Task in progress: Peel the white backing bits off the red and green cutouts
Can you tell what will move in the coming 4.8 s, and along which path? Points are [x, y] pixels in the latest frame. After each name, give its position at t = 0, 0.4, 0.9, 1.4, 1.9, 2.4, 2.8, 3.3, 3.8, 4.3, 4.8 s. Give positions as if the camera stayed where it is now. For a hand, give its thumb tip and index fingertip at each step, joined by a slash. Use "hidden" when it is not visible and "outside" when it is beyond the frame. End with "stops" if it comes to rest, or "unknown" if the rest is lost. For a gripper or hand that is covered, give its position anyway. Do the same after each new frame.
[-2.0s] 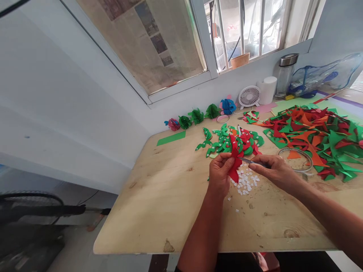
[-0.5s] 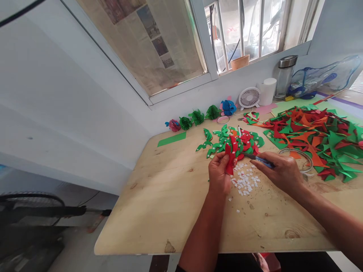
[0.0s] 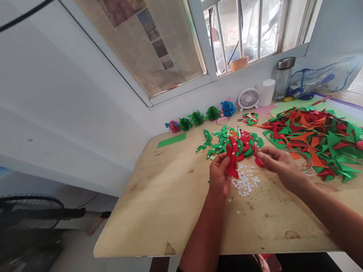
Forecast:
red paper cutout: [231, 162] [235, 161] [236, 162] [246, 167] [251, 162] [250, 161] [246, 156] [245, 156] [242, 156] [251, 161] [250, 167]
blue-handled thread snips: [256, 161] [255, 162] [256, 164] [261, 172] [261, 172] [261, 172] [261, 172] [261, 172] [261, 172] hidden hidden
left hand: [231, 157]/[229, 156] [233, 158]/[229, 155] [235, 159]/[232, 155] [246, 166]/[246, 161] [250, 167]/[246, 157] [250, 167]/[245, 163] [240, 162]/[240, 161] [240, 165]/[241, 163] [232, 162]/[233, 159] [251, 170]/[255, 169] [245, 164]/[244, 159]
right hand: [256, 154]/[256, 159] [251, 165]/[254, 161] [256, 164]/[259, 162] [255, 156]/[256, 168] [258, 156]/[259, 162] [260, 154]/[260, 160] [256, 154]/[254, 157] [259, 156]/[254, 147] [259, 151]/[259, 166] [254, 156]/[255, 161] [250, 165]/[249, 166]

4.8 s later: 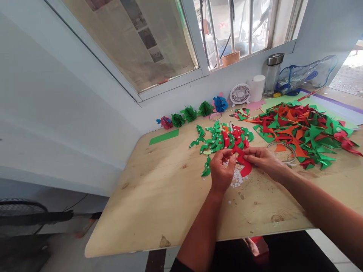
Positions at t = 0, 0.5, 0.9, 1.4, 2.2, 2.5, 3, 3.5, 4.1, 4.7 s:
left hand: [236, 157]/[235, 152] [235, 158]/[234, 156] [234, 155]/[235, 155] [234, 155]/[233, 155] [238, 159]/[239, 158] [239, 159]/[239, 159] [236, 159]/[238, 161] [229, 155]/[231, 154] [205, 152]/[205, 149] [203, 166]/[205, 163]

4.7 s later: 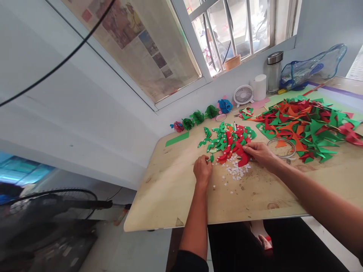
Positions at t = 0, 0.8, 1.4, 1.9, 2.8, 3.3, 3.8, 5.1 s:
left hand: [209, 162]/[211, 160] [224, 154]/[223, 154] [220, 154]/[221, 154] [232, 155]/[229, 155] [238, 154]/[235, 156] stops

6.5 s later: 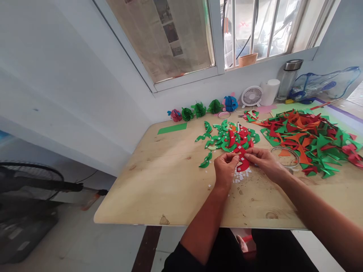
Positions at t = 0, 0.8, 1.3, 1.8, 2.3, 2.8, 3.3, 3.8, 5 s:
red paper cutout: [242, 159] [244, 160] [246, 160] [247, 160] [244, 160] [241, 162] [240, 163] [240, 162] [240, 167]
left hand: [240, 157]/[240, 158] [241, 155]/[240, 156] [245, 159]/[243, 154] [246, 158]/[243, 155] [239, 156]/[237, 152] [237, 154]/[235, 153] [235, 152]/[232, 154] [234, 152]/[231, 154] [230, 152]/[229, 152]
right hand: [243, 156]/[242, 158] [245, 155]/[242, 157] [247, 154]/[246, 157] [247, 155]/[245, 156] [243, 156]/[242, 159] [240, 159]/[238, 161] [240, 161]/[237, 164] [240, 161]/[236, 163] [239, 164]/[238, 168]

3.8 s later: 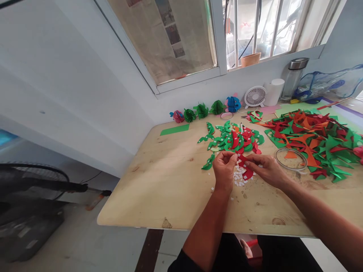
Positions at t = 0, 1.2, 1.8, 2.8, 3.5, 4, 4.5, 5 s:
red paper cutout: [244, 165] [244, 169] [251, 159] [250, 155] [251, 150] stops
left hand: [238, 154]/[235, 156] [234, 154]/[232, 154] [252, 160]/[247, 162] [252, 164]/[249, 161] [252, 163]/[250, 156] [251, 163]/[249, 155] [248, 161]/[246, 153] [245, 160]/[246, 158]
right hand: [244, 163]/[240, 165] [243, 167]/[242, 170] [250, 154]/[250, 159] [251, 153]/[251, 159] [251, 154]/[252, 158] [250, 156]/[250, 160] [250, 156]/[248, 158] [249, 158]/[246, 159]

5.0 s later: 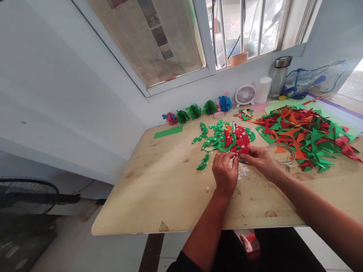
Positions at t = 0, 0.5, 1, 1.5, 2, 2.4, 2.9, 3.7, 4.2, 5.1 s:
red paper cutout: [242, 145] [241, 146] [241, 146] [241, 147] [240, 148] [243, 147] [243, 146] [235, 156] stops
right hand: [240, 155]/[238, 157] [239, 157]/[238, 159] [238, 157]/[238, 159] [238, 157]/[243, 163] [238, 157]/[239, 161] [241, 153]/[238, 154] [240, 155]/[237, 158] [235, 165]/[235, 169] [237, 160]/[236, 165] [240, 161]/[239, 165]

